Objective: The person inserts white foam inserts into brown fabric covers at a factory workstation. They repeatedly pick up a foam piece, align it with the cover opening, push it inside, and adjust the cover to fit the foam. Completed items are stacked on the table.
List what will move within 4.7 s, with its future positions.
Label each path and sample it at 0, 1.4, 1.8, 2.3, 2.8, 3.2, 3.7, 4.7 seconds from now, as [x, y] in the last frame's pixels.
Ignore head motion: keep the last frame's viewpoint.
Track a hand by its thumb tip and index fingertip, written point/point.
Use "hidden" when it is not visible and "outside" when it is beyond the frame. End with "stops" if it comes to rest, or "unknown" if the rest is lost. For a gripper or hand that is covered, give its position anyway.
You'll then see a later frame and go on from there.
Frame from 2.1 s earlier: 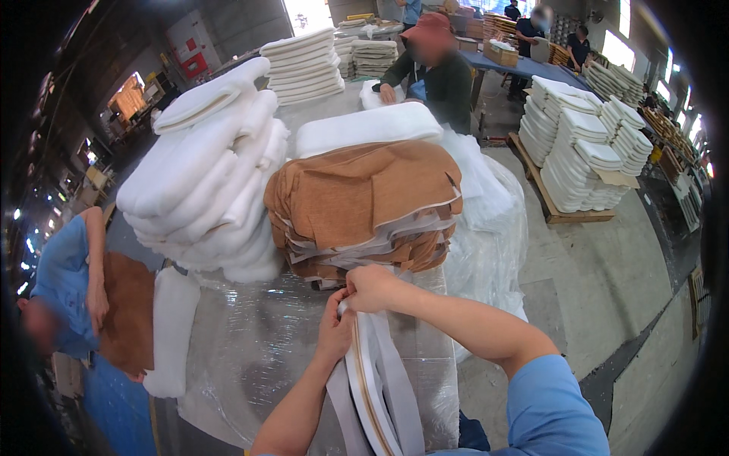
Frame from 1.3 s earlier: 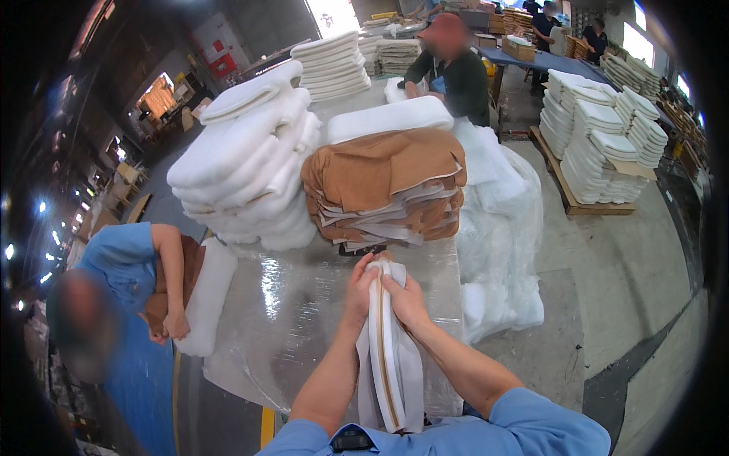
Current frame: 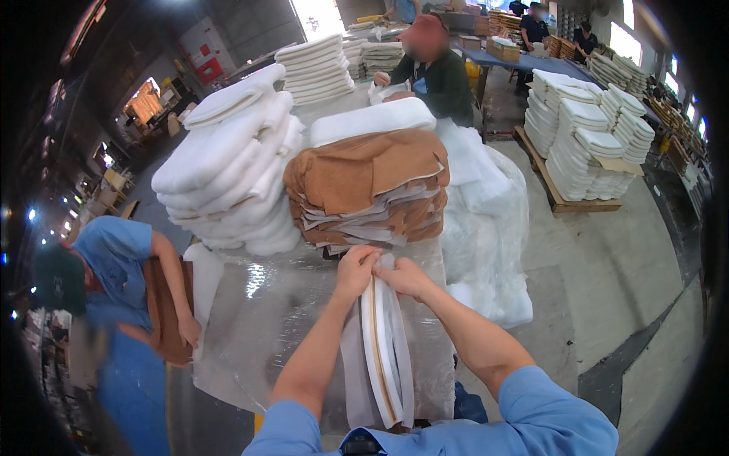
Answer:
white foam pad with brown fabric cover: [379, 345] [377, 332] [379, 336] [380, 334] [376, 334] [378, 333] [380, 321] [379, 320]
left hand: [377, 254]/[380, 251] [362, 277]/[368, 279] [364, 281]/[369, 283] [366, 270]/[368, 264] [366, 265]/[373, 251] [371, 265]/[378, 250] [367, 268]/[376, 271] [362, 282]/[369, 283]
right hand: [373, 267]/[388, 280] [388, 264]/[396, 282] [360, 259]/[355, 266] [372, 259]/[375, 246] [376, 269]/[382, 274] [377, 269]/[389, 276] [372, 290]/[383, 289] [369, 259]/[365, 269]

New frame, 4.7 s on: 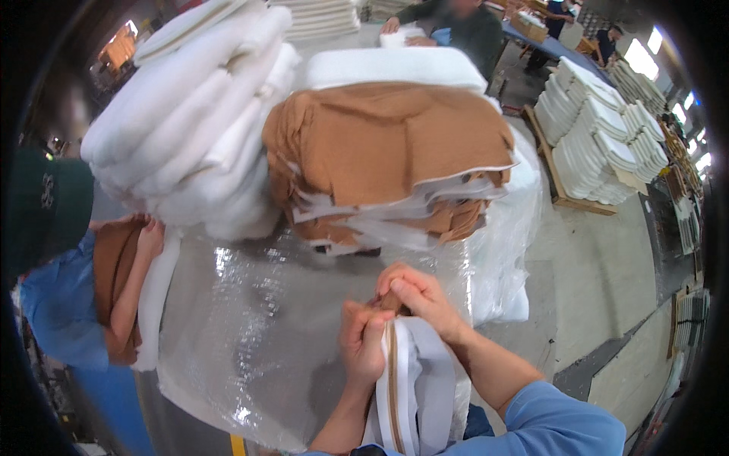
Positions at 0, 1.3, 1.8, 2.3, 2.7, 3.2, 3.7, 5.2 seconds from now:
white foam pad with brown fabric cover: [409, 376] [407, 387] [458, 413] outside outside outside outside [412, 391]
left hand: [382, 317]/[390, 319] [411, 423]/[375, 383] [420, 425]/[393, 393] outside outside outside outside [338, 425]/[349, 408]
right hand: [394, 283]/[384, 295] [423, 248]/[393, 269] [611, 325]/[539, 321] outside [374, 454]/[332, 427] [355, 417]/[352, 410] outside/[362, 443] [479, 330]/[464, 273]

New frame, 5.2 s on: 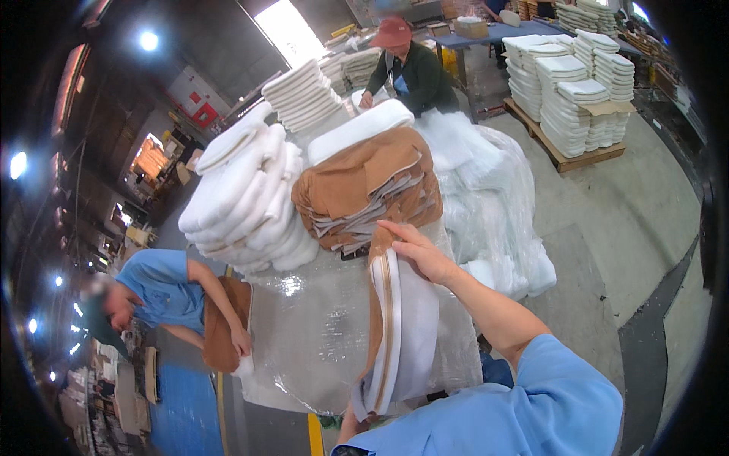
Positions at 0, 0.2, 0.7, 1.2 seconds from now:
white foam pad with brown fabric cover: [396, 323] [402, 325] [420, 324] [416, 324]
left hand: [365, 376]/[377, 369] [394, 374]/[402, 369] [387, 302]/[381, 298] [374, 259]/[377, 256]
right hand: [389, 250]/[376, 228] [383, 255]/[378, 232] [380, 257]/[377, 246] [376, 253]/[375, 251]

